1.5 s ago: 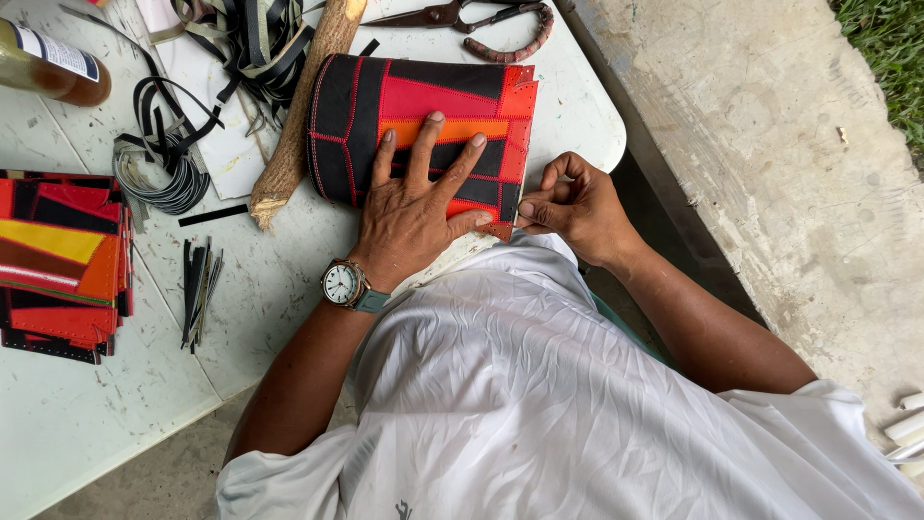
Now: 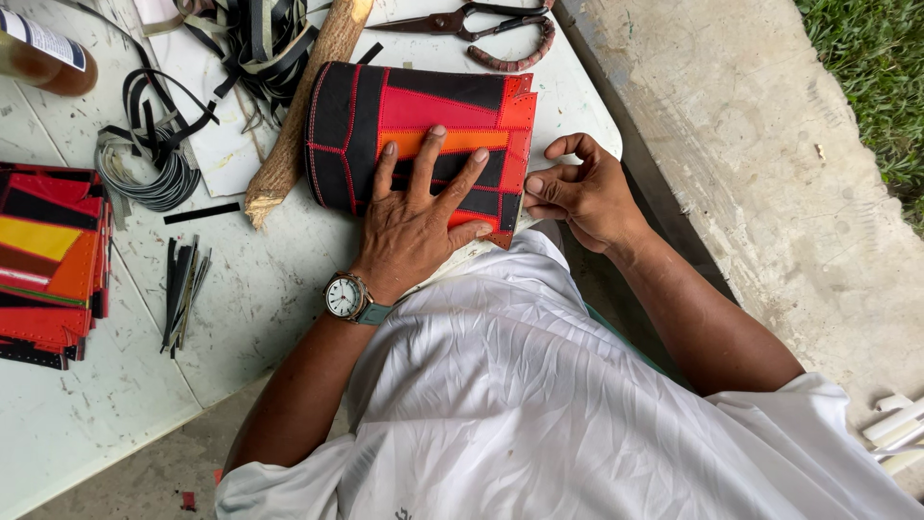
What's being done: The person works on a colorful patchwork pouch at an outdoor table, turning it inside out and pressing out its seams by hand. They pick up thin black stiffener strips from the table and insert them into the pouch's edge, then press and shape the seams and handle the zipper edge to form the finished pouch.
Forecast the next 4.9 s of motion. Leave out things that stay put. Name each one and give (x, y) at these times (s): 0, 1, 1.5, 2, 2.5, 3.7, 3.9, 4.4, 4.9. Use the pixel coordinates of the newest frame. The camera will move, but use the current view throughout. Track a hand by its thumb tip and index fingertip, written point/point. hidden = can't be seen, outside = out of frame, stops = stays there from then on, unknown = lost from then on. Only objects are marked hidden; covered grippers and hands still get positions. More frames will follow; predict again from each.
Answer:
left hand: (490, 234)/(483, 153) (500, 231)/(501, 112) (512, 205)/(501, 80) (513, 209)/(502, 80) (509, 198)/(501, 82) (508, 200)/(502, 85) stops
right hand: (539, 178)/(549, 155) (547, 127)/(552, 112) (539, 142)/(552, 121) (542, 144)/(552, 123) (532, 154)/(539, 128) (540, 155)/(540, 128) (539, 148)/(542, 125) (542, 146)/(549, 126) (547, 128)/(553, 113)

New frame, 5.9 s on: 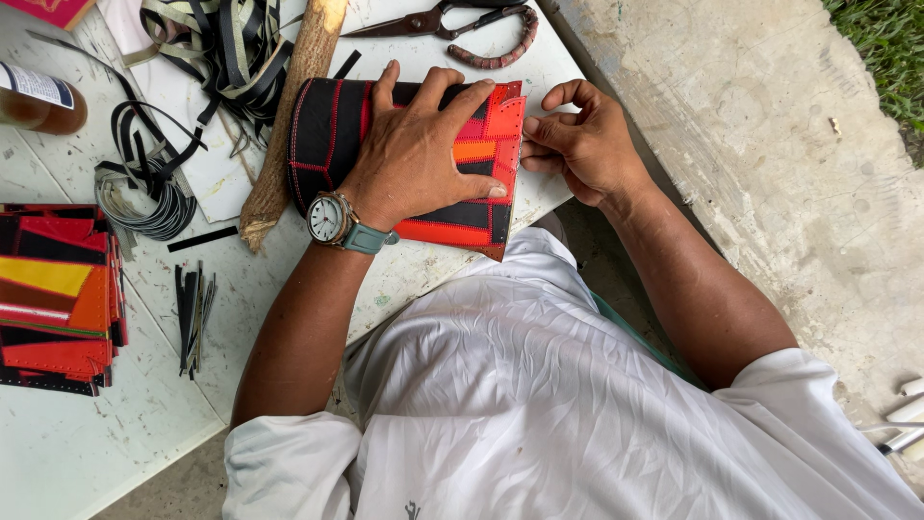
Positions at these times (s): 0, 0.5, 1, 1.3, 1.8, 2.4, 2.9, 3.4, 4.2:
red and black patchwork pouch: (407, 163) (408, 165) (405, 160) (404, 161) (417, 147) (423, 153) (416, 145) (423, 106) (386, 148)
left hand: (497, 201)/(489, 83) (499, 200)/(489, 83) (500, 189)/(489, 78) (499, 186)/(485, 76) (633, 504)/(709, 494) (490, 237)/(491, 166) (488, 220)/(482, 146) (477, 157)/(412, 41) (445, 125)/(427, 124)
right hand: (537, 117)/(550, 104) (550, 107)/(547, 100) (545, 109)/(542, 89) (524, 141)/(531, 98) (533, 140)/(532, 81) (530, 84)/(537, 56) (532, 137)/(539, 92) (529, 89)/outside (483, 123)/(461, 50)

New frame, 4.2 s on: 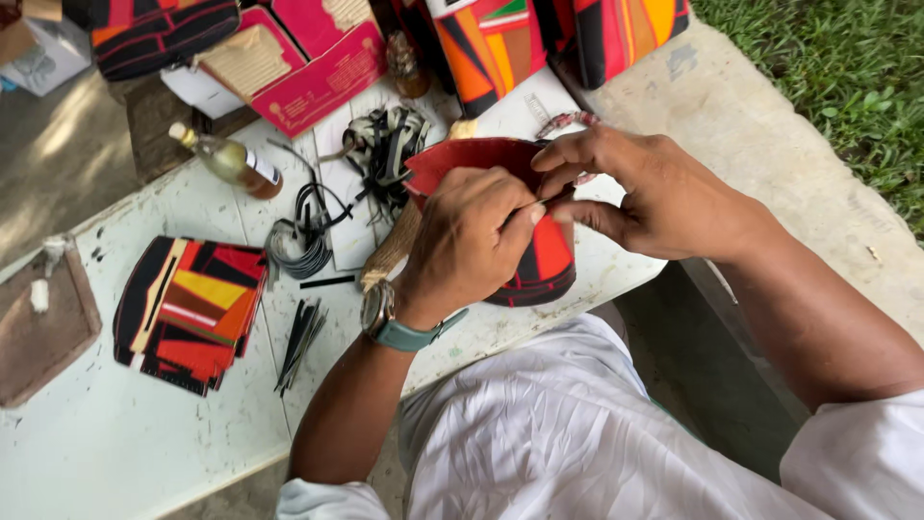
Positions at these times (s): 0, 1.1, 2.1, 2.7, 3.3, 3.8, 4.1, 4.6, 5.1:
red and black patchwork pouch: (498, 220) (526, 208) (523, 204) (519, 208) (545, 209) (514, 239) (492, 220) stops
left hand: (541, 208)/(529, 208) (464, 200)/(459, 188) (478, 189)/(472, 184) (445, 194)/(424, 152) (530, 174)/(524, 125) (550, 220)/(518, 140) (500, 169)/(485, 122) (482, 168)/(469, 126) (489, 176)/(478, 133)
right hand: (566, 213)/(559, 164) (611, 168)/(629, 118) (592, 167)/(626, 120) (594, 210)/(625, 178) (593, 326)/(598, 256) (572, 180)/(527, 152) (535, 163)/(505, 130) (505, 172)/(495, 123) (506, 174)/(497, 122)

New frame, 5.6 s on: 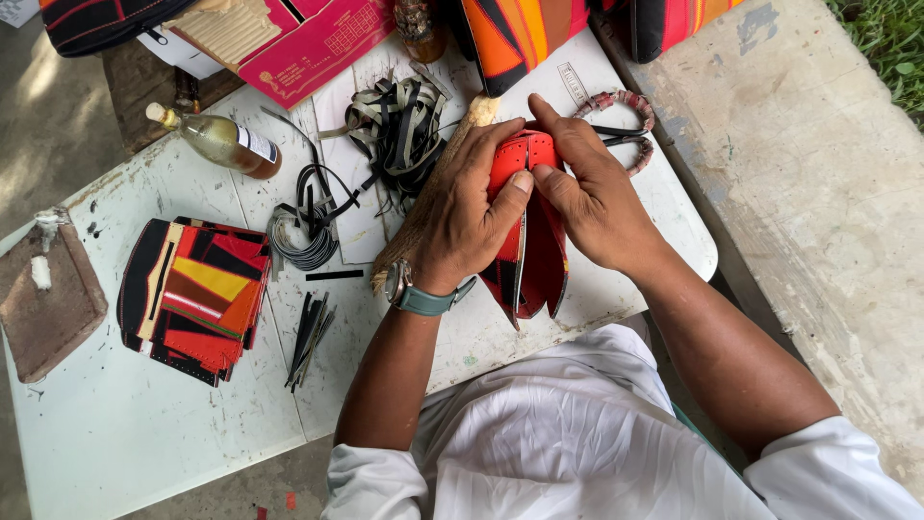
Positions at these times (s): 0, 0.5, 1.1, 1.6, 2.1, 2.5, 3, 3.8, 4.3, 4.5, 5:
red and black patchwork pouch: (520, 228) (522, 224) (532, 228) (532, 227) (531, 233) (530, 234) (524, 227) (526, 227) (524, 219) (527, 208) (509, 234)
left hand: (525, 175)/(517, 120) (526, 162)/(526, 115) (536, 156)/(532, 118) (535, 162)/(532, 119) (535, 172)/(537, 123) (536, 170)/(534, 129) (521, 176)/(514, 118) (520, 186)/(513, 121) (518, 172)/(519, 116) (525, 161)/(520, 103) (511, 172)/(511, 133)
right hand: (543, 170)/(535, 101) (547, 148)/(536, 104) (552, 153)/(546, 111) (556, 169)/(550, 114) (553, 176)/(553, 123) (547, 180)/(554, 124) (550, 199)/(538, 121) (547, 195)/(531, 122) (571, 183)/(548, 125) (551, 195)/(546, 125) (531, 191)/(516, 135)

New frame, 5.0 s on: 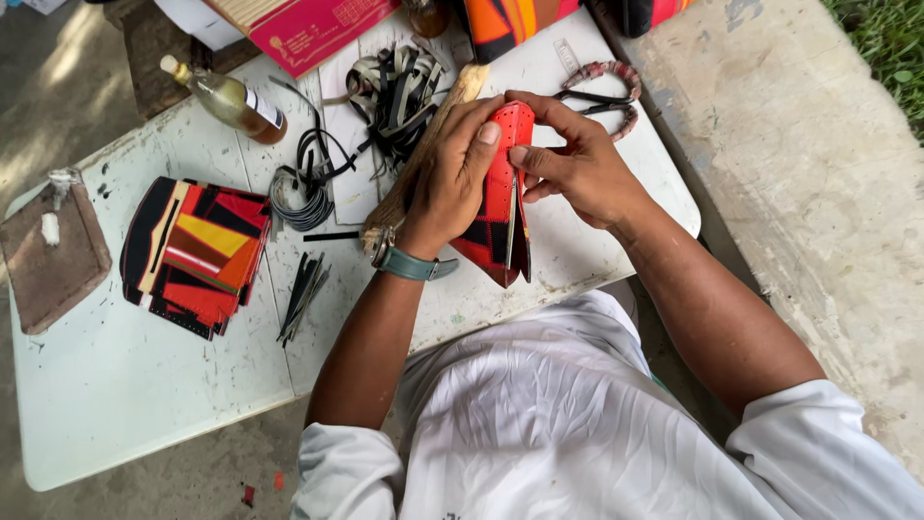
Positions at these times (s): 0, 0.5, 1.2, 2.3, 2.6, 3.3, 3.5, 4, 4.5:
red and black patchwork pouch: (495, 192) (480, 147) (529, 189) (486, 164) (485, 165) (493, 167) (471, 140) (473, 147) (465, 136)
left hand: (497, 126)/(500, 93) (455, 75)/(464, 70) (538, 213)/(510, 85) (479, 177)/(469, 68) (472, 164)/(468, 74) (487, 122)/(486, 82) (457, 103)/(448, 65) (472, 147)/(442, 88) (474, 175)/(425, 87)
right hand: (517, 148)/(507, 99) (495, 158)/(500, 61) (578, 172)/(570, 116) (502, 142)/(506, 73) (501, 137)/(505, 74) (495, 131)/(503, 61) (500, 152)/(528, 56) (489, 208)/(507, 92) (484, 183)/(496, 95)

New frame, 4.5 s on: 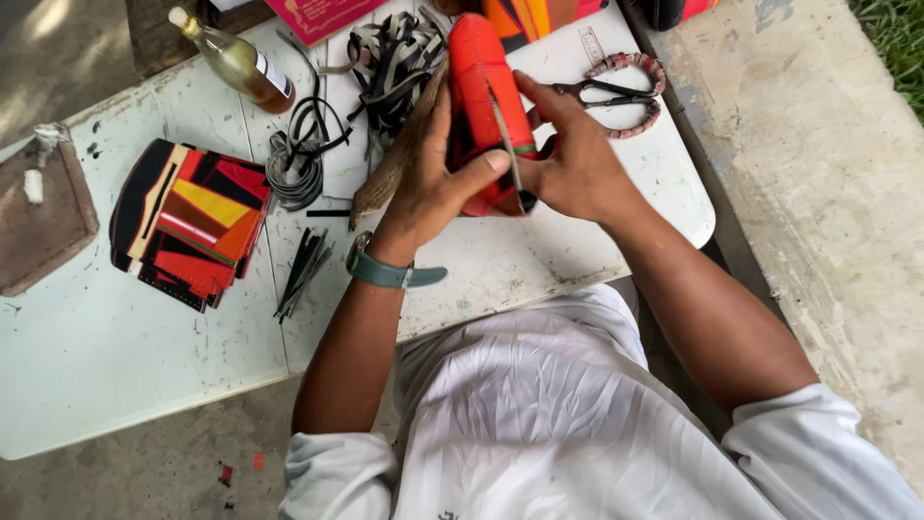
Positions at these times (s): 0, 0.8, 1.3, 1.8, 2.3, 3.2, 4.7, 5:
red and black patchwork pouch: (488, 118) (564, 107) (697, 58) (632, 70) (631, 42) (638, 30) (645, 23) (645, 33)
left hand: (496, 158)/(451, 64) (566, 148)/(557, 79) (688, 130)/(671, 21) (620, 124)/(613, 1) (619, 104)/outside (617, 98)/outside (632, 143)/(608, 6) (632, 132)/(615, 17)
right hand: (502, 169)/(521, 79) (595, 158)/(606, 92) (693, 158)/(731, 55) (638, 147)/(663, 44) (661, 102)/(663, 30) (649, 111)/(681, 9) (654, 95)/(684, 11) (650, 94)/(676, 16)

